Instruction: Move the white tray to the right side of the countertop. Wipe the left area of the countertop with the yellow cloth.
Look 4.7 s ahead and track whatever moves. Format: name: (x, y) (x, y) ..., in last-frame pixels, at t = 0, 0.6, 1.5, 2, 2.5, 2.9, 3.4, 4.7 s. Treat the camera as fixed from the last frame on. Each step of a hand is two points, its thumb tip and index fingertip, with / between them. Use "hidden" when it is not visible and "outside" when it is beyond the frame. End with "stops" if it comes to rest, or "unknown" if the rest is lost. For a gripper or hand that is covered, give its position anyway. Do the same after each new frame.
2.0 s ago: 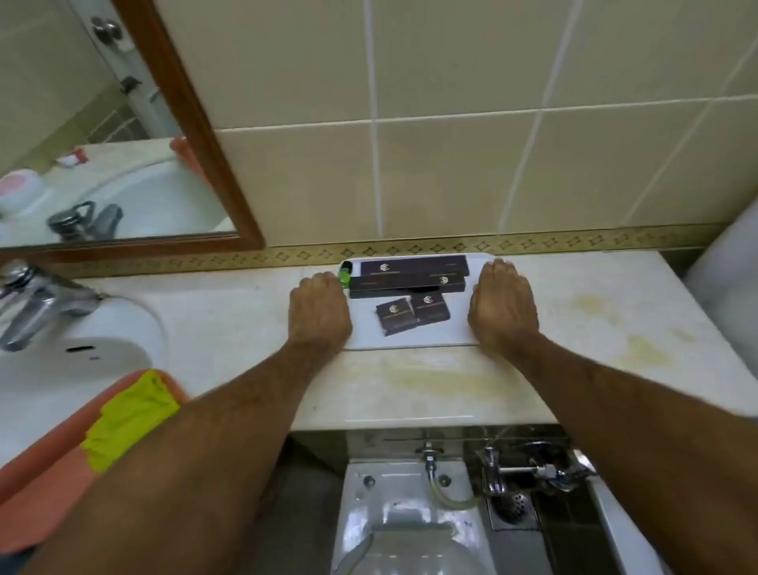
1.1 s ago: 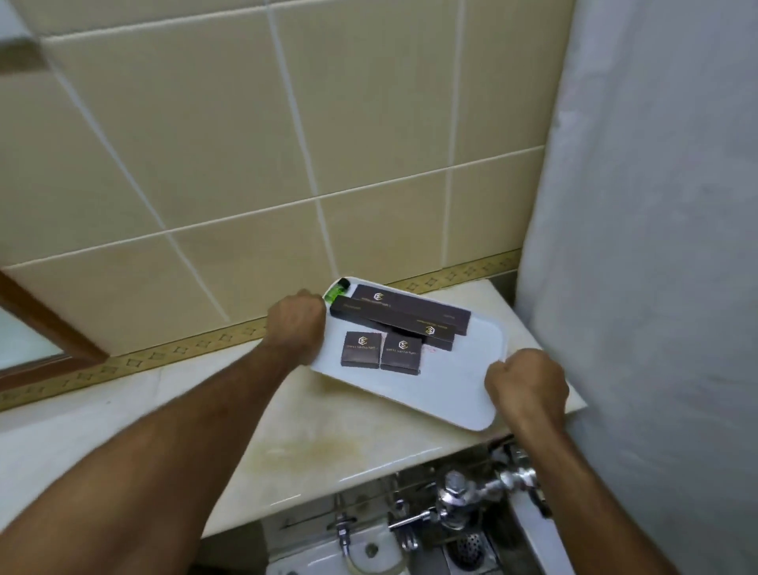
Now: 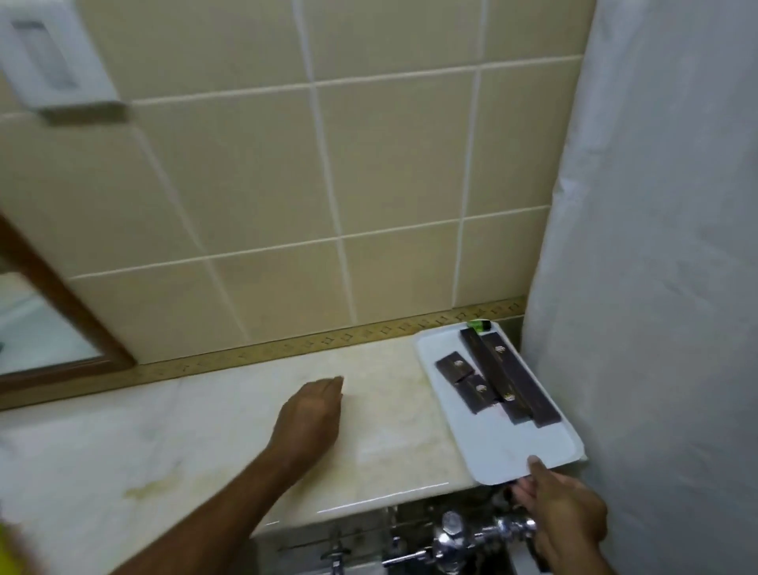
white tray with toiletries: (497, 400) (442, 371) stops
yellow cloth: (7, 552) outside outside (128, 485) (161, 490) (176, 491) (306, 445) (426, 438)
left hand: (331, 404)/(337, 382) outside outside (91, 446)/(74, 448) (68, 515)/(32, 492) (69, 509)/(34, 481) (206, 497)/(196, 464) (203, 494)/(186, 451)
right hand: (527, 460)/(524, 482) outside outside (92, 526)/(118, 510) (77, 512)/(104, 468) (105, 509)/(131, 467) (258, 447)/(276, 414) (387, 428)/(401, 400)

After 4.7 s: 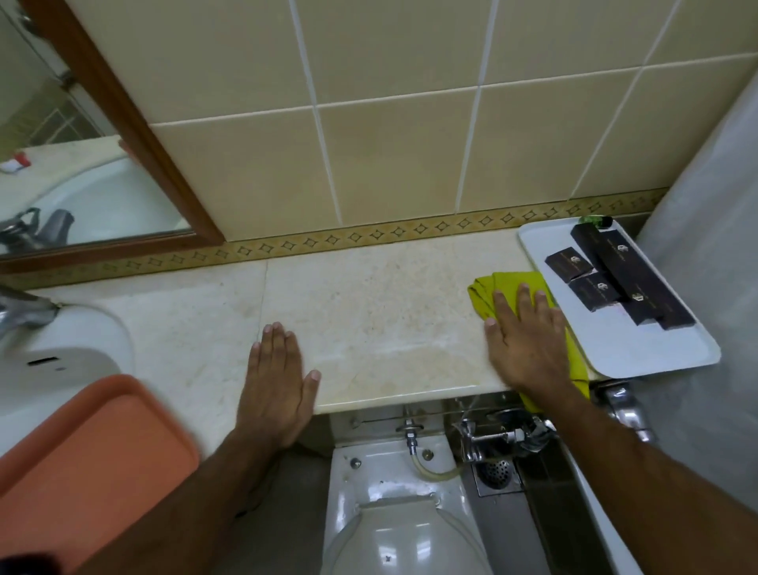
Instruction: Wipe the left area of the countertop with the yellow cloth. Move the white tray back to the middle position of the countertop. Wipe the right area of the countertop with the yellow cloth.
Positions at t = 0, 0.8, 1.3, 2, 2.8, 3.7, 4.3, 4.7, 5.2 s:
white tray with toiletries: (616, 296) (616, 296) (616, 296) (625, 300) (600, 289) (386, 285) stops
yellow cloth: (528, 334) (283, 338) (228, 389) (230, 373) (230, 373) (230, 373) (234, 396) (347, 400) (534, 333)
left hand: (314, 370)/(288, 330) (165, 412)/(135, 412) (164, 413)/(153, 411) (494, 266)/(460, 263) (499, 243)/(483, 257) (305, 322)/(288, 329) (207, 346)/(199, 334) (337, 366)/(337, 357) (529, 265)/(523, 255)
right hand: (495, 322)/(506, 295) (227, 333)/(250, 303) (198, 388)/(193, 365) (655, 351)/(644, 385) (675, 352)/(688, 372) (466, 275)/(469, 275) (419, 366)/(425, 358) (349, 449)/(376, 352) (537, 346)/(545, 354)

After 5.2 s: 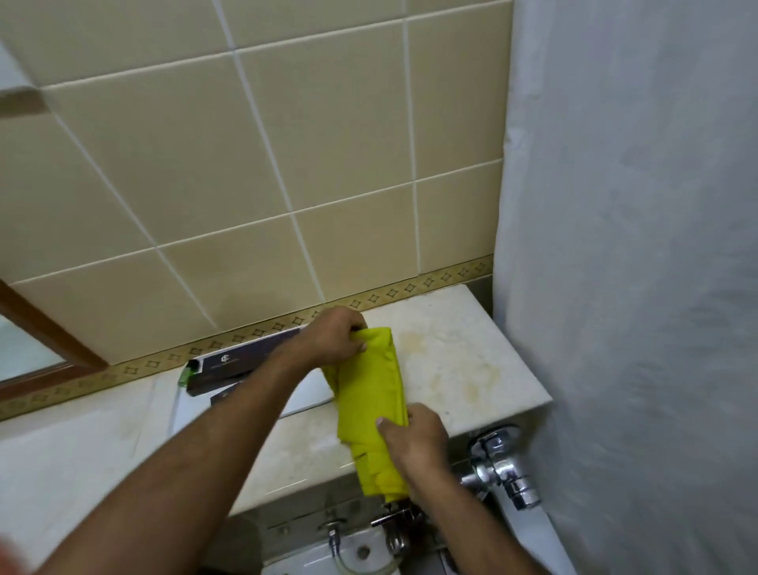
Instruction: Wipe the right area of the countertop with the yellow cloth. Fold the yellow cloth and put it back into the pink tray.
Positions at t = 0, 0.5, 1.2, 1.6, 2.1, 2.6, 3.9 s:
yellow cloth: (371, 405) (388, 395) (441, 336) (506, 369) (440, 411) (259, 475) (53, 542)
left hand: (364, 343)/(363, 334) (331, 370)/(317, 348) (338, 370)/(321, 346) (337, 372)/(319, 350) (325, 367)/(309, 342) outside outside
right hand: (377, 417)/(390, 423) (352, 391)/(352, 356) (417, 325)/(422, 306) (478, 352)/(484, 329) (410, 408)/(423, 376) (226, 495)/(250, 448) outside/(106, 574)

